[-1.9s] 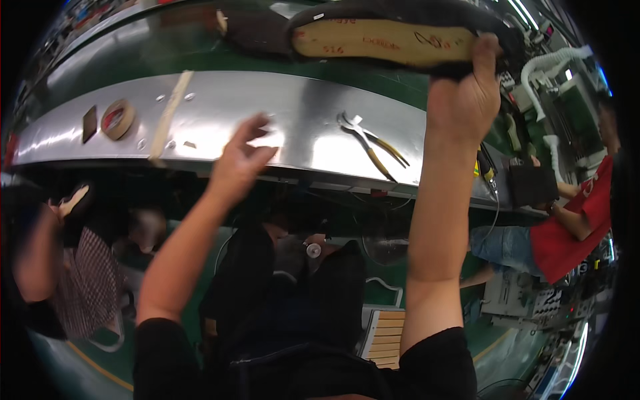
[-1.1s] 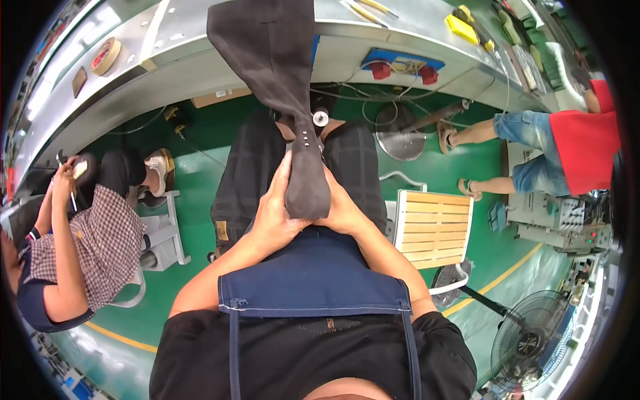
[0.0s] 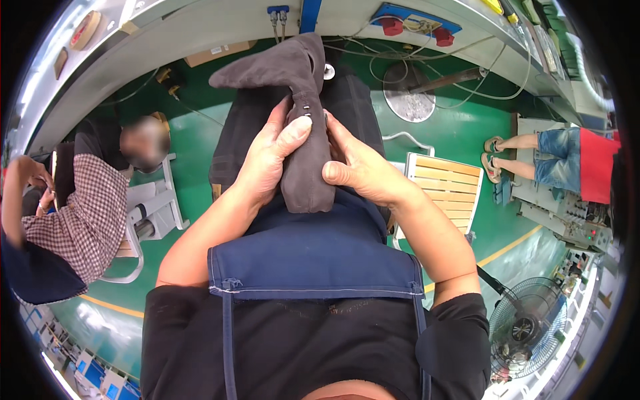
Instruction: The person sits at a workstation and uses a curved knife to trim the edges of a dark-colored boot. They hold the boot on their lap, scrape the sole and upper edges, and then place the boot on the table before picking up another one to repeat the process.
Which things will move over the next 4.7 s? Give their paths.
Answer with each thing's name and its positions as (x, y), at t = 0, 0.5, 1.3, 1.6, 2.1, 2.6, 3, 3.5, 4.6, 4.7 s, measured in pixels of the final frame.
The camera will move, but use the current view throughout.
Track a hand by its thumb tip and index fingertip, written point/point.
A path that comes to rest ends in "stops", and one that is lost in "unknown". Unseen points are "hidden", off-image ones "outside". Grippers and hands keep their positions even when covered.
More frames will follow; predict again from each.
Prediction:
dark suede boot: (305, 120) (314, 134) (303, 130) (309, 128) (304, 129) (286, 109) (273, 105) (275, 100) (270, 103) (273, 106)
roll of masking tape: (87, 30) (87, 30) (87, 30) (87, 30) (87, 30) (87, 30) (87, 30) (121, 5) (123, 11) (123, 11)
left hand: (303, 116)/(309, 100) (334, 149)/(314, 116) (322, 127)/(318, 114) (330, 133)/(317, 112) (323, 124)/(317, 108) (265, 109)/(306, 112) (274, 117)/(301, 118) (265, 111)/(303, 117) (269, 113)/(298, 117) (270, 115)/(298, 118)
right hand: (331, 174)/(317, 112) (315, 212)/(318, 132) (303, 200)/(311, 133) (300, 204)/(311, 140) (302, 213)/(314, 131) (275, 90)/(274, 51) (93, 46)/(77, 38) (130, 9)/(130, 3) outside outside

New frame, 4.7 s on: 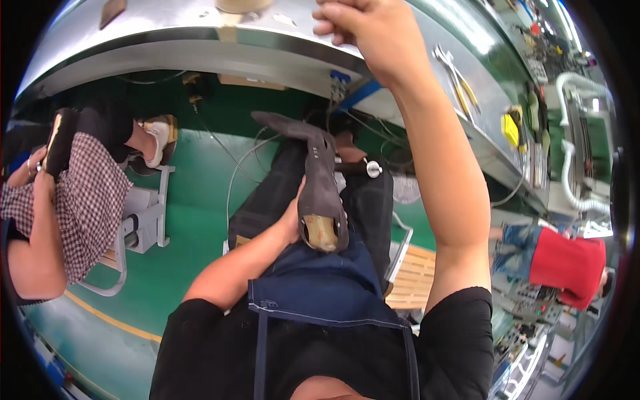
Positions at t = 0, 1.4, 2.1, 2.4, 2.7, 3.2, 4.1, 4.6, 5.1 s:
dark suede boot: (320, 180) (359, 207) (352, 198) (350, 196) (352, 196) (351, 200) (344, 204) (347, 196) (351, 200)
yellow-handled lasting pliers: (455, 77) (455, 77) (455, 77) (440, 66) (436, 85) (430, 156) (365, 186) (373, 181) (374, 207)
left hand: (316, 187)/(339, 199) (351, 193)/(358, 203) (330, 186)/(349, 202) (329, 186)/(346, 203) (331, 187)/(350, 202) (328, 187)/(351, 206) (324, 182)/(348, 200) (326, 167)/(324, 158) (359, 144)/(363, 168)
right hand: (326, 12)/(320, 11) (398, 221)/(402, 220) (445, 100)/(461, 77) (433, 76)/(446, 63) (440, 113)/(448, 85) (436, 207)/(432, 174) (390, 213)/(375, 190) (366, 209)/(375, 192) (376, 226)/(375, 211)

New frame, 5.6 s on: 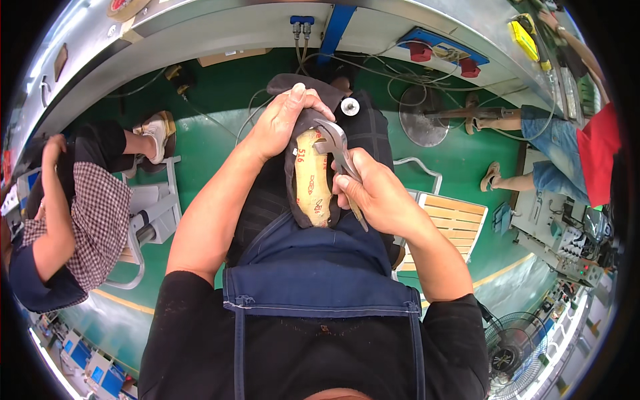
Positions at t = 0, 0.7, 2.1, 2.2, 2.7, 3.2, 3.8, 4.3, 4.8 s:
dark suede boot: (310, 160) (315, 157) (327, 152) (327, 158) (333, 185) (325, 177) (410, 117) (513, 211) (459, 180)
yellow-handled lasting pliers: (342, 165) (340, 154) (371, 128) (374, 134) (381, 210) (375, 199) hidden hidden hidden
left hand: (302, 85)/(328, 118) (324, 103)/(336, 102) (323, 184)/(339, 112) (308, 190)/(333, 112) (328, 183)/(328, 153) (297, 154)/(342, 163) (369, 149)/(374, 117) (368, 118)/(376, 119) (336, 111)/(344, 113)
right hand: (340, 177)/(338, 170) (341, 176)/(347, 172) (355, 131)/(354, 131) (352, 145)/(355, 140) (347, 274)/(356, 219) (337, 272)/(348, 195) (461, 209)/(463, 158) (545, 295)/(543, 273) (517, 262)/(503, 239)

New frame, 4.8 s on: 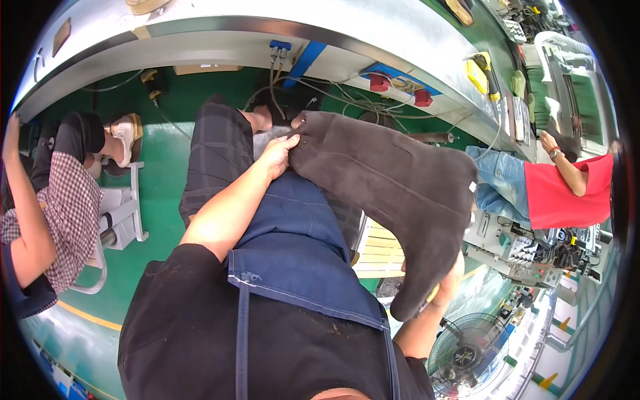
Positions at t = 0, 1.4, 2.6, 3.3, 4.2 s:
dark suede boot: (400, 195) (351, 172) (305, 161) (311, 161) (311, 158)
yellow-handled lasting pliers: hidden (403, 175) (350, 193) (344, 177) (323, 171)
left hand: (297, 135)/(304, 136) (274, 138)/(266, 143) (315, 129)/(302, 113) (301, 166)/(291, 145) (313, 128)/(316, 118)
right hand: (452, 257)/(440, 241) (383, 202)/(387, 175) (341, 198)/(339, 184) (347, 189)/(336, 177) (330, 186)/(338, 180)

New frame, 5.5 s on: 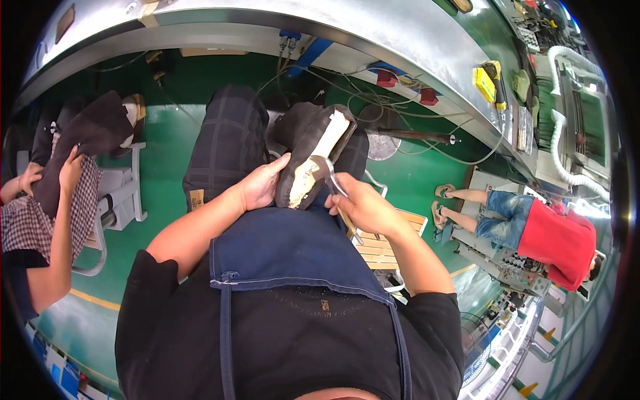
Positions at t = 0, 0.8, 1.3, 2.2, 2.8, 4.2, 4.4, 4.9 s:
yellow-handled lasting pliers: (335, 186) (326, 192) (313, 164) (297, 179) (339, 145) (364, 103) (344, 106) (340, 110)
left hand: (289, 152)/(309, 161) (296, 160)/(307, 175) (307, 171)/(308, 175) (302, 203)/(304, 186) (334, 99)/(340, 105) (333, 131)/(331, 103) (334, 134)/(330, 104) (325, 156)/(312, 117)
right hand: (336, 195)/(333, 185) (328, 198)/(332, 202) (331, 186)/(317, 152) (323, 203)/(310, 173) (340, 152)/(331, 147) (362, 134)/(369, 92) (359, 139)/(352, 95) (353, 146)/(344, 103)

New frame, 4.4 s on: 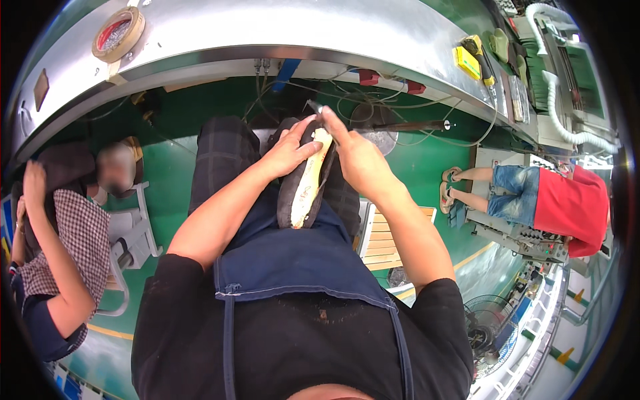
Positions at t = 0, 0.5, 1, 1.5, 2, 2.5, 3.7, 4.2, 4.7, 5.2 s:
dark suede boot: (305, 172) (303, 173) (308, 173) (346, 150) (349, 148) (346, 150) (344, 149) (341, 149) (338, 149) (334, 146)
yellow-handled lasting pliers: (324, 120) (320, 125) (352, 132) (378, 181) (379, 177) (376, 171) (387, 149) (363, 148) (347, 139) (341, 145)
left hand: (321, 148)/(313, 117) (316, 172)/(299, 133) (309, 197)/(310, 193) (356, 184)/(367, 165) (361, 137)/(354, 131) (336, 169)/(357, 130) (338, 169)/(357, 149) (340, 170)/(352, 157) (333, 167)/(339, 148) (317, 161)/(316, 112)
right hand: (346, 150)/(329, 108) (341, 158)/(322, 118) (353, 151)/(361, 119) (371, 189)/(372, 183) (372, 189)/(370, 177) (372, 180)/(367, 178) (379, 173)/(389, 138) (366, 177)/(371, 139) (351, 173)/(351, 132) (346, 165)/(351, 132)

